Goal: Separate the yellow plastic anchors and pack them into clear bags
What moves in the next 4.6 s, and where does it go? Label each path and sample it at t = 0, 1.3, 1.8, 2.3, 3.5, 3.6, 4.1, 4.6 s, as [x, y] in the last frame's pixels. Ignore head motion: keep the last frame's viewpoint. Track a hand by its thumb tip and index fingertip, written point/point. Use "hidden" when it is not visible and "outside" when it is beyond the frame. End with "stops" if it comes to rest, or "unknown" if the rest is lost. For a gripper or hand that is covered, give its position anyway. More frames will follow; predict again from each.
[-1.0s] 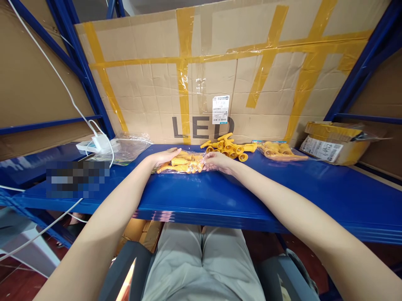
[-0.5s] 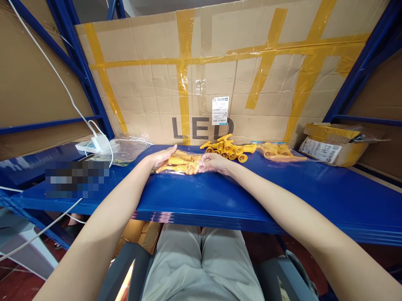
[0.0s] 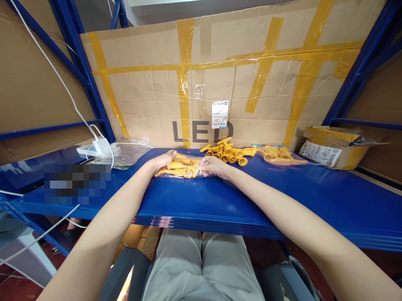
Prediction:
clear bag of yellow anchors: [181, 167] [180, 168] [174, 166] [176, 168] [186, 176] [189, 177] [199, 180] [199, 182]
right hand: [197, 170]/[201, 164] [198, 173]/[202, 172] [195, 163]/[198, 167] [206, 162]/[206, 164] [209, 160]/[211, 164] [210, 162]/[212, 163] [213, 160]/[213, 158] unknown

